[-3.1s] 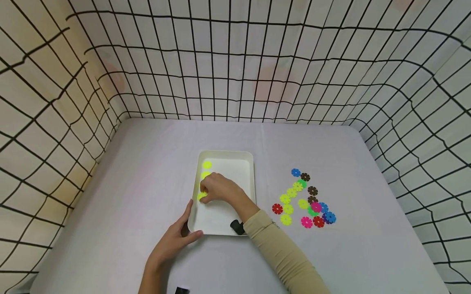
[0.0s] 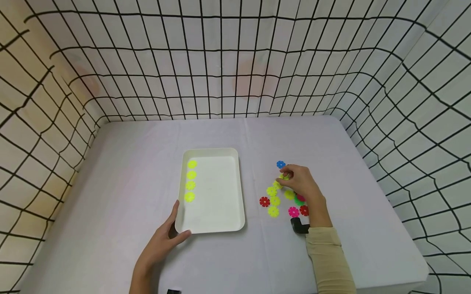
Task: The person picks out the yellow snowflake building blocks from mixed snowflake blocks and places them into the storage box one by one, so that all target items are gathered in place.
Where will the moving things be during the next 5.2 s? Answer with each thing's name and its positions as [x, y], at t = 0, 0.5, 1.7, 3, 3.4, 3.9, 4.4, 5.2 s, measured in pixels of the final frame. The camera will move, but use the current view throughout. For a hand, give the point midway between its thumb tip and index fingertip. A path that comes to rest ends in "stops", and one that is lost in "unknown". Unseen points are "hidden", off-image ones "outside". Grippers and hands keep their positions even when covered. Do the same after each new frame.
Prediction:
yellow snowflake block: [284, 177] [283, 178] [284, 177] [250, 172] [228, 170] [201, 176] [189, 186] [185, 205]
right hand: [282, 178] [286, 178] [286, 178] [253, 175] [231, 172] [203, 178] [193, 188] [192, 206]

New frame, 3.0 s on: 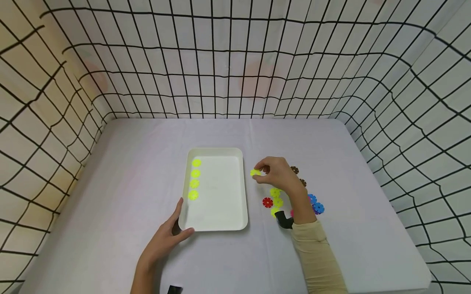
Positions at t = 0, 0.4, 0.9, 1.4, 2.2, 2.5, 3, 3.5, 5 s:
yellow snowflake block: [255, 172] [233, 170] [207, 175] [195, 184] [189, 203] [189, 205] [189, 203] [193, 205] [193, 205]
right hand: [258, 175] [236, 172] [209, 177] [198, 187] [196, 204] [195, 206] [195, 203] [198, 196] [255, 183]

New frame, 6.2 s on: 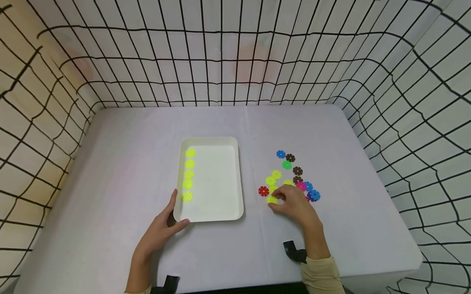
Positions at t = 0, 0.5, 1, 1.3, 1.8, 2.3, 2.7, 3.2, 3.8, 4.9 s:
yellow snowflake block: [272, 200] [273, 200] [273, 199] [273, 200] [273, 201] [265, 198] [256, 185] [242, 168] [219, 153] [203, 151]
right hand: [274, 202] [275, 202] [274, 202] [275, 202] [274, 203] [268, 200] [258, 186] [245, 169] [223, 155] [206, 152]

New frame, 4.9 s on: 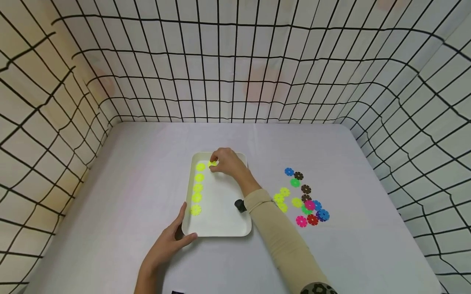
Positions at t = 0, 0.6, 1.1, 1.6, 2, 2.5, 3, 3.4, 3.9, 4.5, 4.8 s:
right hand: [215, 165] [214, 168] [214, 167] [214, 165] [217, 165] [224, 164] [242, 171] [256, 181] [273, 193] [282, 199] [283, 199]

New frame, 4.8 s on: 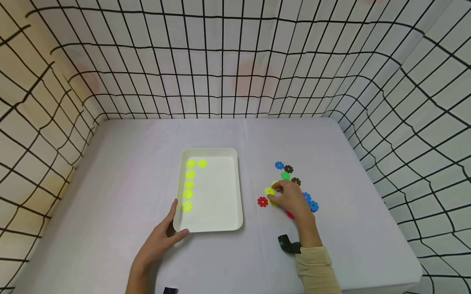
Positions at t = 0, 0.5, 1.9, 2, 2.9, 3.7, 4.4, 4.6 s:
yellow snowflake block: [270, 191] [271, 192] [258, 176] [253, 173] [211, 157] [202, 170] stops
right hand: [273, 193] [274, 193] [262, 178] [257, 175] [216, 160] [207, 171] unknown

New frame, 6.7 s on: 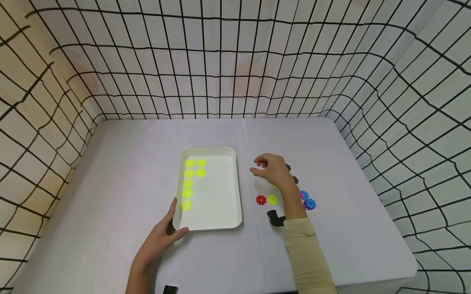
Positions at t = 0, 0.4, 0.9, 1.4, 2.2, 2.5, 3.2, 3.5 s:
yellow snowflake block: [272, 199] [272, 199] [272, 199] [272, 198] [273, 198] [273, 198] [270, 192] [261, 184]
right hand: [256, 167] [265, 178] [273, 191] [276, 199] [276, 201] [276, 201] [273, 194] [264, 187]

